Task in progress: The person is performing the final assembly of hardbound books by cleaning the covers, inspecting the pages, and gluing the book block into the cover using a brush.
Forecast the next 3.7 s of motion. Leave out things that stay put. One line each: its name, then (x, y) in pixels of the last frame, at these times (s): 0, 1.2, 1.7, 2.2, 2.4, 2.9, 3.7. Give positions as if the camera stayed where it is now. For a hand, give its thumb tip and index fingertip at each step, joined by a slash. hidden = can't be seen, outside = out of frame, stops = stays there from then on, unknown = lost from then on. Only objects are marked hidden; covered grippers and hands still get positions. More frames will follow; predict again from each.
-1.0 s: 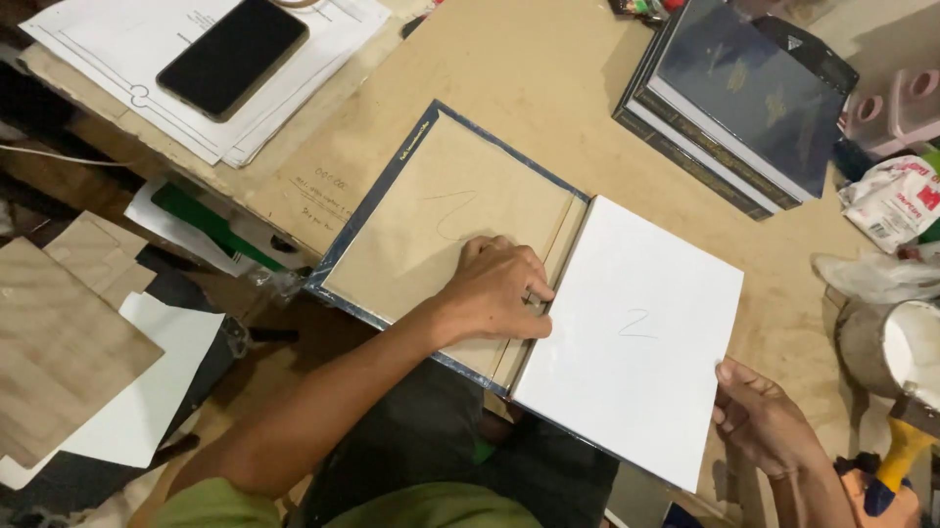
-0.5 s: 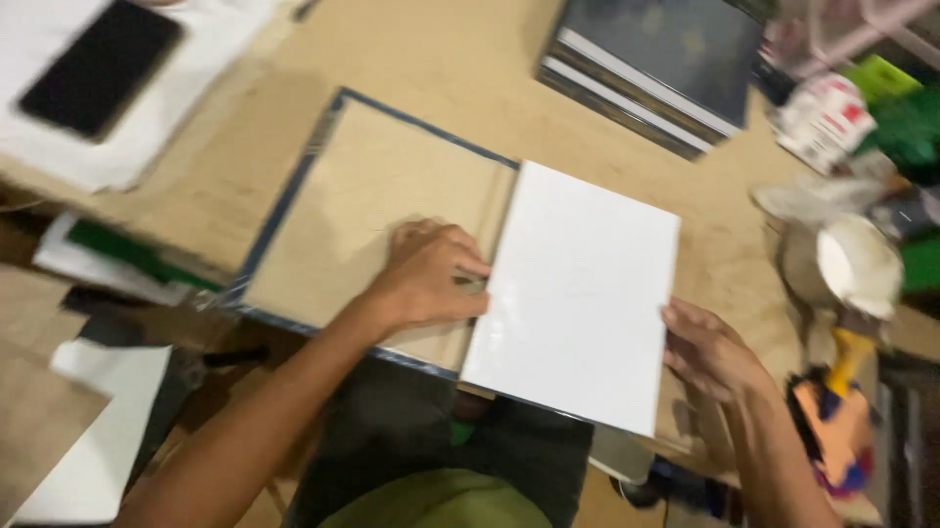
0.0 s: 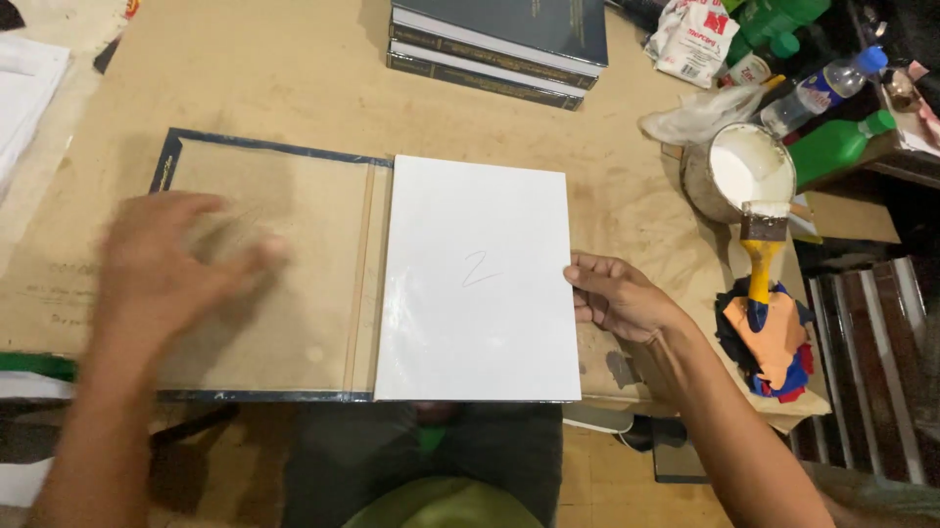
dark blue hardbound book with white pages: (389, 279) (406, 289) (407, 290) (376, 278) (373, 277) (388, 282) (388, 287)
left hand: (281, 247)/(230, 211) (372, 414)/(373, 360) (375, 413)/(377, 367) (328, 358)/(322, 348) (320, 352)/(320, 344) (196, 243)/(169, 224) (175, 174)/(194, 174)
right hand: (564, 274)/(560, 281) (571, 277)/(547, 271) (574, 280)/(547, 269) (575, 284)/(544, 266) (578, 284)/(544, 263) (568, 282)/(541, 264) (571, 287)/(546, 276)

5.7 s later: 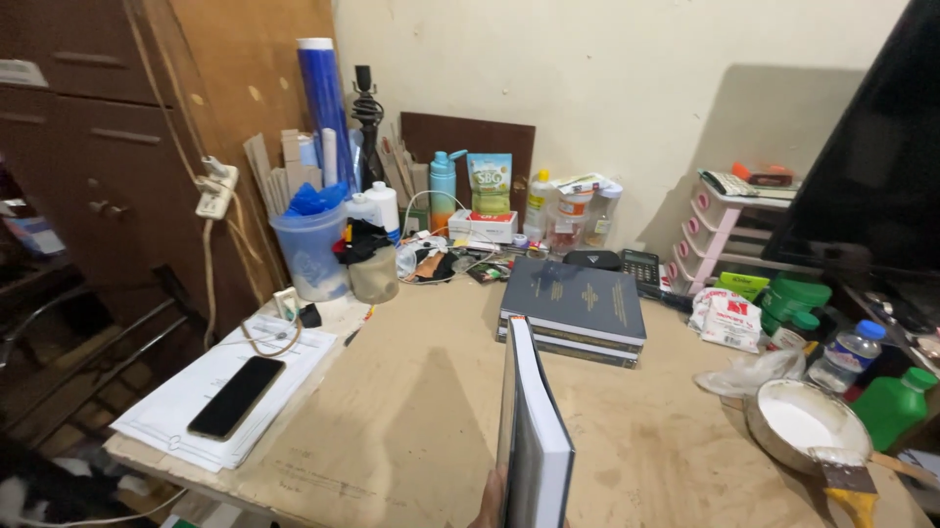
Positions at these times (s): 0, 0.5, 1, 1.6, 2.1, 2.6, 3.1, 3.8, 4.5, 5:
dark blue hardbound book with white pages: hidden (513, 422) (494, 418) (506, 400) (495, 393) (525, 416) outside (530, 426) (538, 450) (501, 437)

